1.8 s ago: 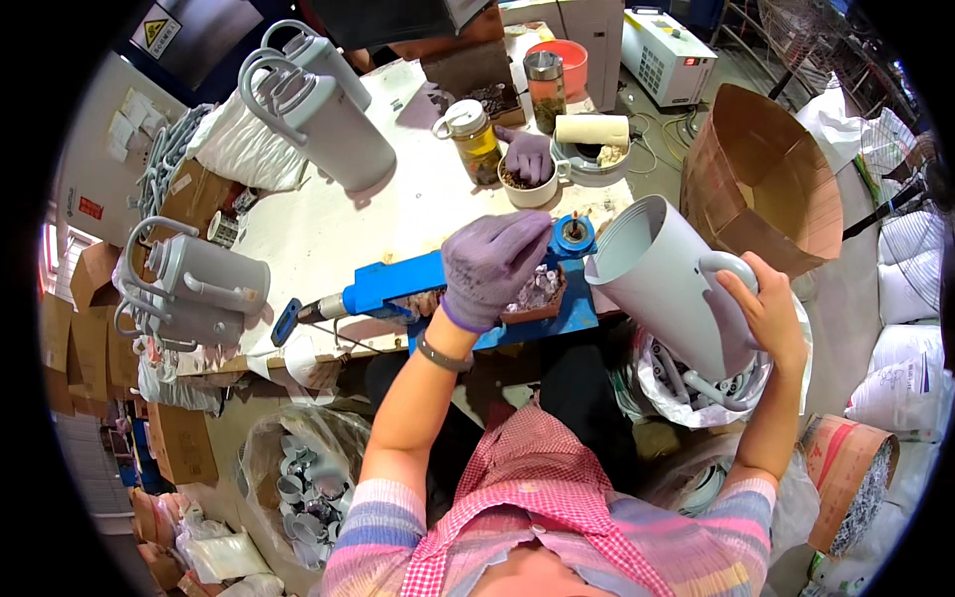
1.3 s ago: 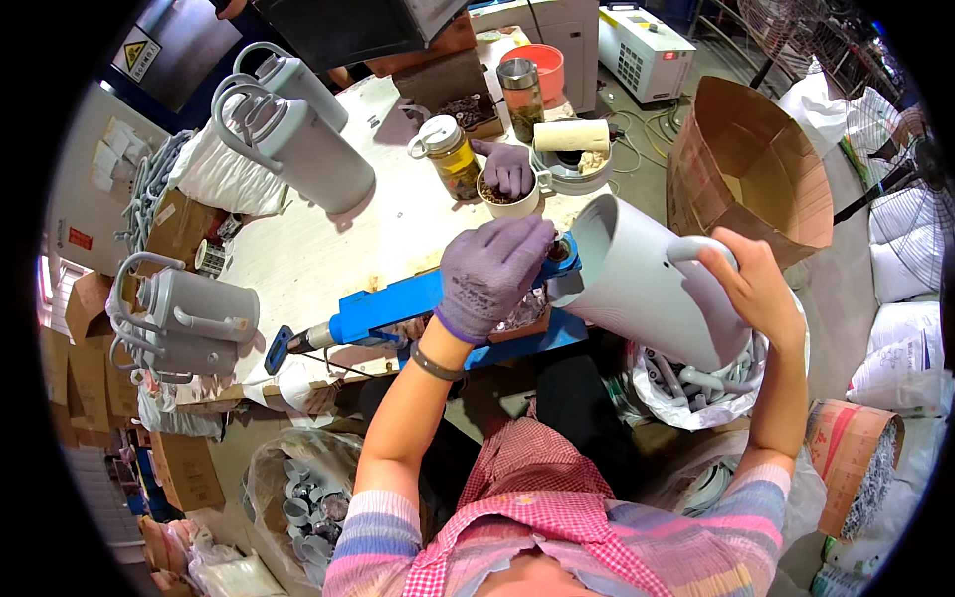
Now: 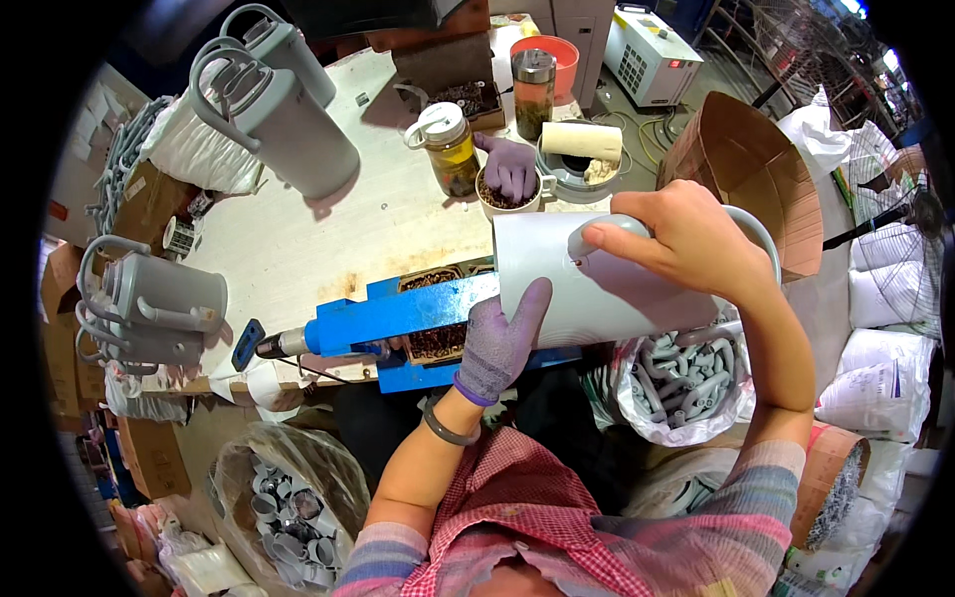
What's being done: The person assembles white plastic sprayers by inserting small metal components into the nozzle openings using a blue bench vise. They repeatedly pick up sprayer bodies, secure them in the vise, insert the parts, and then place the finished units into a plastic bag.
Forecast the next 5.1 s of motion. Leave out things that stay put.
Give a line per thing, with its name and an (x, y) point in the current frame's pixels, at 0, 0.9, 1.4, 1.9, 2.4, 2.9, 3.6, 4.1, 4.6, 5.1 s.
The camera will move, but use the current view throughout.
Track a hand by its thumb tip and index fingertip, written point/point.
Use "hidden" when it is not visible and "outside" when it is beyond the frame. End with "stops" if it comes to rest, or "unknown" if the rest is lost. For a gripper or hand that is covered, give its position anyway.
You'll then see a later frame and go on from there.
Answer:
grey plastic jug body: (600, 278) (599, 283) (592, 278) (656, 501) (490, 377) (477, 350) (312, 323) (407, 445) (398, 535) (329, 547)
round grey base cap: hidden hidden hidden hidden hidden hidden (726, 533) (573, 542) (474, 526) (402, 441)
left hand: (544, 286)/(547, 288) (550, 291)/(552, 293) (554, 286)/(553, 292) (533, 426)/(551, 427) (418, 391)/(439, 381) (341, 408)/(369, 381) (321, 428)/(298, 402) (309, 497)/(294, 472) (350, 540)/(338, 522) outside/(256, 584)
right hand: (594, 235)/(632, 232) (589, 256)/(633, 251) (580, 246)/(621, 246) (766, 433)/(744, 432) (690, 575)/(696, 595) (716, 554)/(710, 551) (729, 527)/(729, 534) (588, 568)/(601, 538) (502, 577)/(480, 531) (406, 446)/(401, 436)

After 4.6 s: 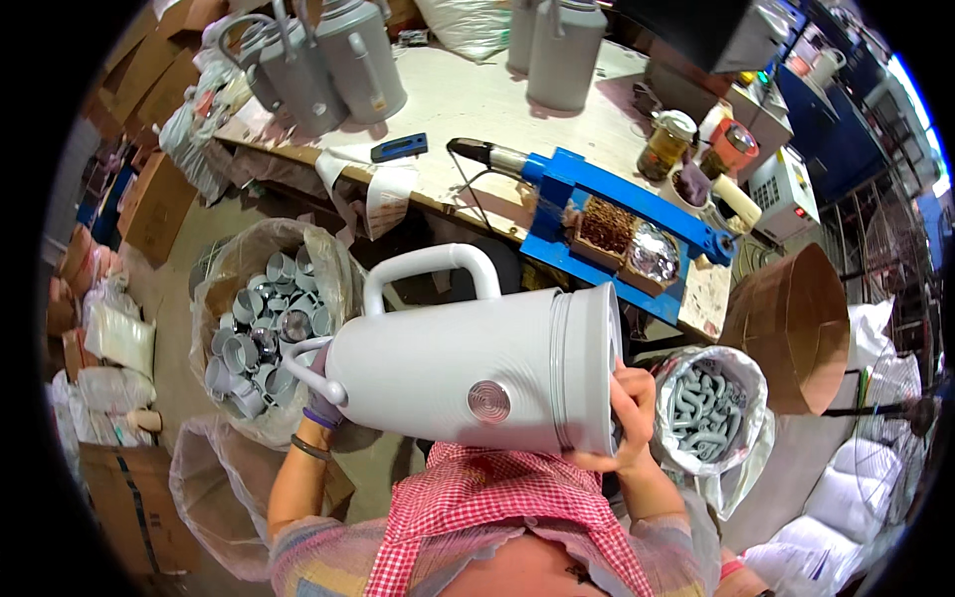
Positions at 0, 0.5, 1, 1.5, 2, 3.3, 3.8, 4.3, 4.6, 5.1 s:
grey plastic jug body: (455, 370) (395, 339) (285, 345) (365, 366) (369, 364) (397, 368) (402, 365) (400, 370) (398, 371) (310, 315)
round grey base cap: (591, 369) (536, 285) (370, 304) (446, 379) (448, 387) (469, 419) (480, 424) (482, 429) (479, 428) (401, 350)
small barcode sticker: hidden hidden hidden hidden (404, 202) (445, 342) (442, 401) (440, 405) (446, 412) (382, 350)
left hand: (359, 365)/(359, 341) (233, 371)/(229, 324) (179, 366)/(161, 338) (267, 291)/(284, 275) (272, 286)/(290, 269) (326, 286)/(327, 264) (335, 283)/(335, 257) (326, 285)/(327, 266) (323, 291)/(322, 270) (213, 229)/(226, 211)
right hand: (559, 453)/(600, 371) (551, 284)/(526, 286) (395, 209)/(395, 195) (402, 199)/(402, 189) (404, 199)/(403, 191) (449, 324)/(440, 319) (439, 392)/(416, 353) (437, 400)/(396, 359) (449, 395)/(432, 346) (513, 378)/(463, 293)

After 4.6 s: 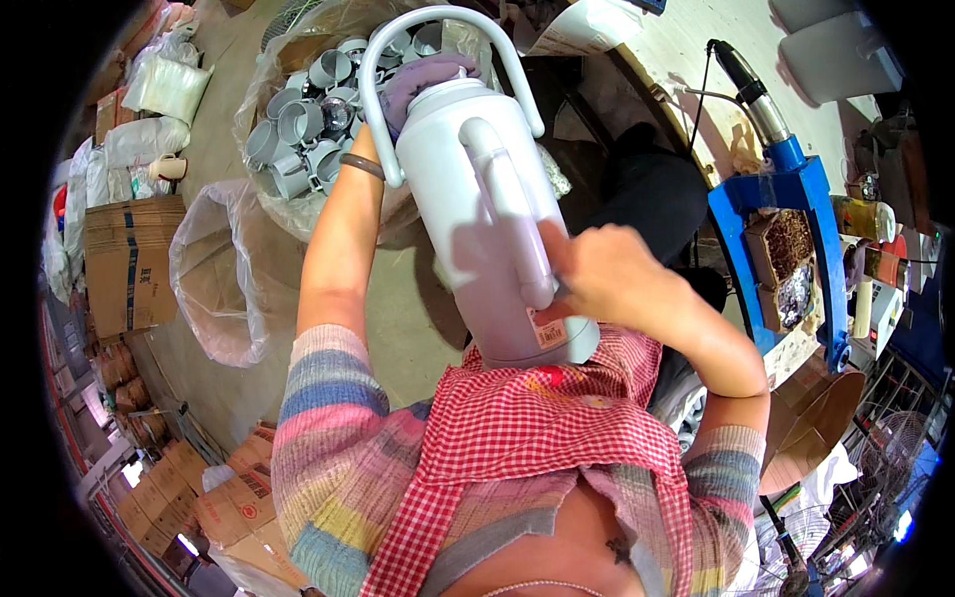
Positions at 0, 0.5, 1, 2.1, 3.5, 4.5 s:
grey plastic jug body: (492, 221) (429, 129) outside outside stops
grey plastic jug body: (836, 60) (836, 60) (836, 60) (693, 328) (715, 402) (715, 408)
round grey base cap: (564, 352) (557, 258) hidden hidden hidden hidden
small barcode sticker: (548, 328) (532, 244) hidden hidden hidden hidden
left hand: (456, 98)/(469, 74) outside unknown
right hand: (561, 311)/(571, 243) (638, 339)/(655, 226) unknown

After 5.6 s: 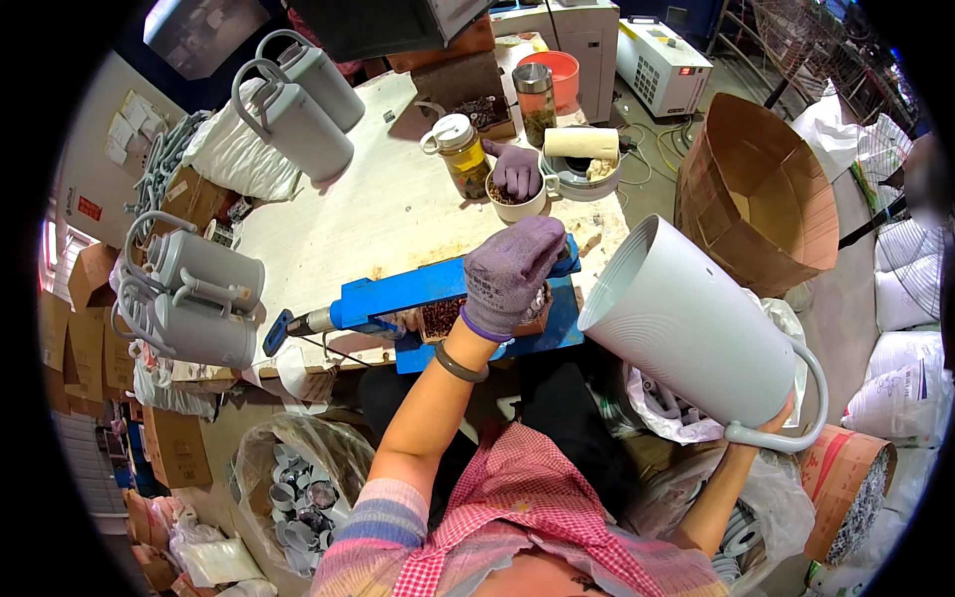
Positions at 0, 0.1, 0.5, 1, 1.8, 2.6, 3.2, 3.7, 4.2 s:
grey plastic jug body: (694, 325) (694, 322) (686, 328) (683, 322) (649, 266) (493, 267) (492, 270) (492, 277) (487, 270)
grey plastic side handle: hidden hidden hidden hidden hidden hidden hidden (701, 357) (734, 366)
left hand: (559, 239)/(559, 224) (561, 236)/(559, 221) (555, 240)/(552, 220) (554, 233)/(557, 226) (508, 281)/(519, 263) (386, 302)/(390, 287) (384, 305)/(383, 290) (366, 294)/(374, 282) (365, 286)/(374, 281)
right hand: (792, 393)/(777, 367) (791, 386)/(775, 362) (785, 394)/(774, 370) (793, 380)/(774, 355) (799, 273)/(781, 256) (639, 239)/(629, 219) (632, 245)/(624, 224) (688, 367)/(700, 359) (733, 384)/(739, 379)

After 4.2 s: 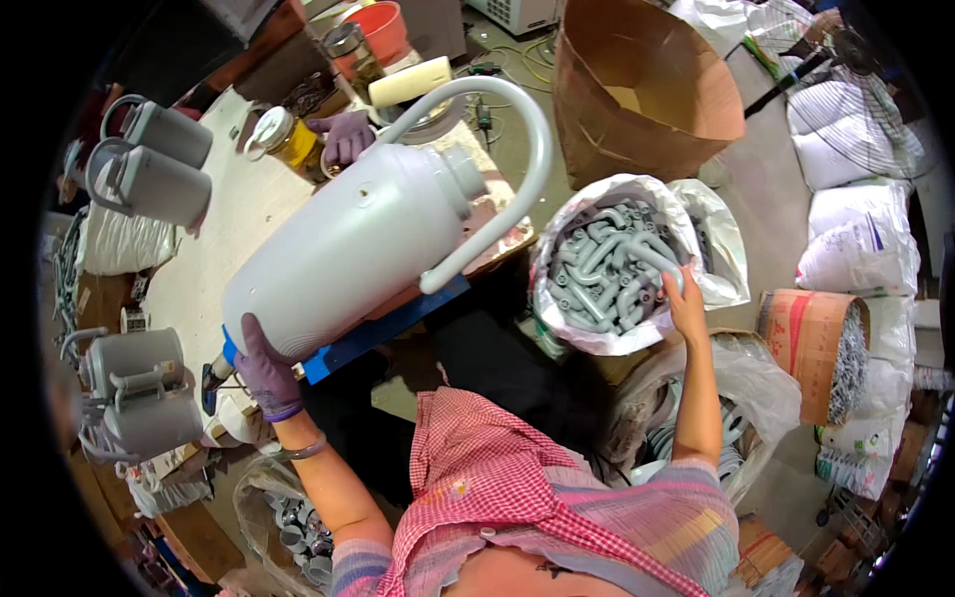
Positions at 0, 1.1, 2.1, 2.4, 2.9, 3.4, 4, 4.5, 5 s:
grey plastic jug body: (351, 251) (343, 255) (301, 274) (298, 275) (310, 277) (446, 216) (533, 220) (517, 216) (524, 233)
grey plastic side handle: (657, 260) (698, 57) (262, 198) (258, 205) (258, 222) (439, 117) (583, 148) (575, 148) (573, 166)
left hand: (240, 318)/(253, 307) (257, 304)/(271, 297) (272, 307)/(279, 298) (272, 308)/(276, 297) (286, 307)/(289, 297) (353, 301)/(343, 297) (363, 219)/(362, 202) (390, 193)/(384, 177) (383, 281)/(375, 274)
right hand: (661, 278)/(667, 271) (718, 123)/(675, 121) (262, 198)/(321, 188) (262, 206)/(312, 190) (249, 236)/(294, 204) (440, 140)/(472, 121) (584, 172)/(604, 162) (577, 171)/(596, 164) (577, 189)/(601, 183)

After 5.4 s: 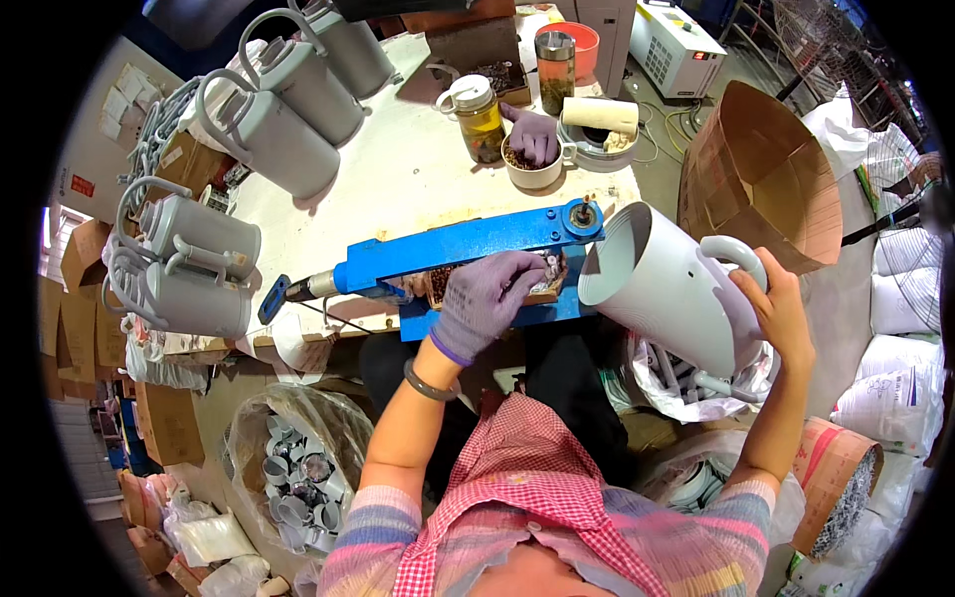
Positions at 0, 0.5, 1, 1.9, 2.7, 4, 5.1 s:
grey plastic jug body: (675, 290) (686, 294) (685, 290) (695, 294) (622, 210) (602, 222) (675, 490)
grey plastic side handle: (736, 252) (741, 261) (740, 263) (749, 266) (632, 139) (624, 192) (765, 428)
left hand: (531, 285)/(534, 271) (516, 283)/(511, 271) (503, 280)/(499, 273) (578, 213)/(585, 192) (543, 218)/(548, 232) (563, 236)/(563, 239) (582, 375)/(608, 391)
right hand: (733, 272)/(747, 273) (736, 280)/(751, 281) (735, 283)/(750, 281) (742, 286)/(759, 286) (626, 151)/(664, 151) (600, 191)/(644, 194) (769, 409)/(756, 396)

